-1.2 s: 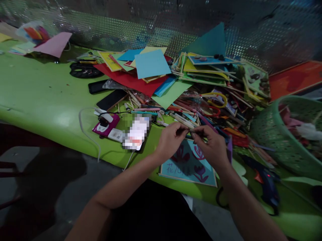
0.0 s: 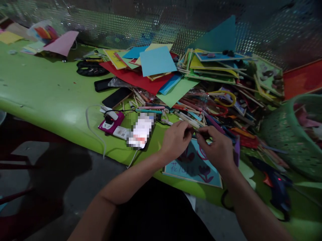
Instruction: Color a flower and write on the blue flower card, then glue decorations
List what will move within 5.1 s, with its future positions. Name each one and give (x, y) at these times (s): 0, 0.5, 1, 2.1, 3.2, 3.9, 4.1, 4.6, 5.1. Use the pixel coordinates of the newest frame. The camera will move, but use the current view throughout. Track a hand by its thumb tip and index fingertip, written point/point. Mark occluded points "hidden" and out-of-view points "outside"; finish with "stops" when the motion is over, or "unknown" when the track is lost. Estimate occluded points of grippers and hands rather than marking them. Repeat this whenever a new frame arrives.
small gray stone decoration: (195, 133) (195, 134) (200, 130) (197, 132) (196, 133) (196, 133) (197, 134) (196, 134) (199, 135)
left hand: (189, 132)/(191, 132) (190, 130)/(190, 132) (185, 124)/(189, 123) (198, 130)/(196, 131) (199, 133)/(200, 135) (196, 131)/(196, 133) (197, 134)/(198, 137) (195, 130)/(195, 132) (198, 133)/(198, 135)
right hand: (198, 135)/(197, 134) (197, 133)/(196, 133) (201, 130)/(200, 128) (202, 130)/(202, 135) (199, 132)/(204, 144) (198, 133)/(201, 143) (197, 131)/(202, 144) (199, 134)/(199, 143) (201, 131)/(203, 144)

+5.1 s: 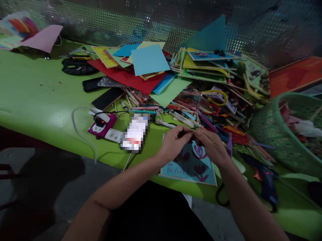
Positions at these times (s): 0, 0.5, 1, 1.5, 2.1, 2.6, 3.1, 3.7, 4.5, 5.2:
left hand: (193, 133)/(193, 135) (190, 129)/(189, 132) (190, 129)/(186, 140) (185, 124)/(182, 128) (194, 131)/(192, 134) (192, 130)/(192, 133) (196, 130)/(196, 130) (195, 131)/(192, 131) (192, 129)/(191, 130) (190, 128)/(189, 127)
right hand: (195, 131)/(198, 144) (195, 132)/(196, 135) (193, 136)/(193, 139) (198, 131)/(197, 135) (191, 133)/(195, 140) (193, 134)/(195, 140) (195, 133)/(197, 140) (195, 133)/(199, 141) (197, 133)/(197, 139) (200, 132)/(197, 130)

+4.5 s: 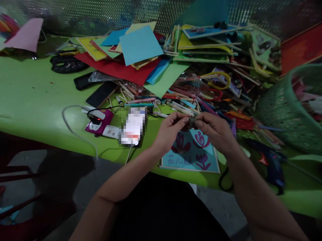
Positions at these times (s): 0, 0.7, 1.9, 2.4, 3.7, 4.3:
small gray stone decoration: (192, 121) (191, 119) (198, 125) (194, 121) (189, 117) (194, 124)
blue hot glue gun: (270, 158) (270, 158) (270, 158) (270, 158) (272, 157) outside
left hand: (190, 118)/(189, 119) (188, 118)/(187, 117) (194, 126)/(198, 125) (194, 122)/(193, 125) (189, 121)/(190, 112) (196, 129)/(196, 118)
right hand: (195, 122)/(196, 128) (199, 120)/(196, 118) (200, 117)/(204, 122) (196, 120)/(199, 118) (262, 164)/(271, 167) outside

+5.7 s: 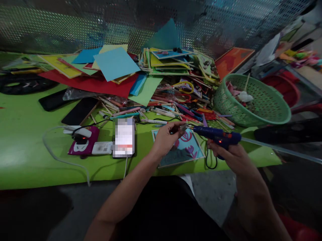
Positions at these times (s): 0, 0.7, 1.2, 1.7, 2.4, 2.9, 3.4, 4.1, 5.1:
blue hot glue gun: (220, 137) (219, 137) (218, 138) (220, 137) (220, 136) (216, 139) (217, 139) (220, 138) (256, 132)
right hand: (209, 145)/(209, 148) (208, 146)/(210, 150) (208, 147)/(208, 148) (208, 145)/(210, 149) (208, 144)/(209, 146) (206, 147)/(206, 148) (206, 147)/(206, 149) (207, 146)/(209, 149) (241, 137)/(235, 141)

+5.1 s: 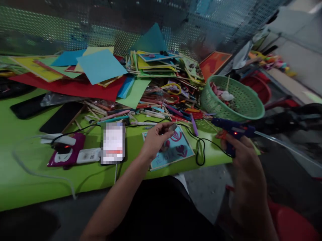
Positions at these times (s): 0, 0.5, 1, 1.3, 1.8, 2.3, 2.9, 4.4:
small gray stone decoration: (172, 128) (176, 129) (186, 137) (189, 142) (188, 145) (186, 150) (183, 151) (186, 153)
blue hot glue gun: (235, 129) (231, 132) (226, 134) stops
left hand: (175, 133)/(174, 125) (178, 135)/(174, 129) (185, 142)/(181, 138) (182, 144)/(185, 143) (181, 145)/(186, 145) (179, 151)/(181, 148) (177, 161)/(178, 160) (182, 160)/(183, 150)

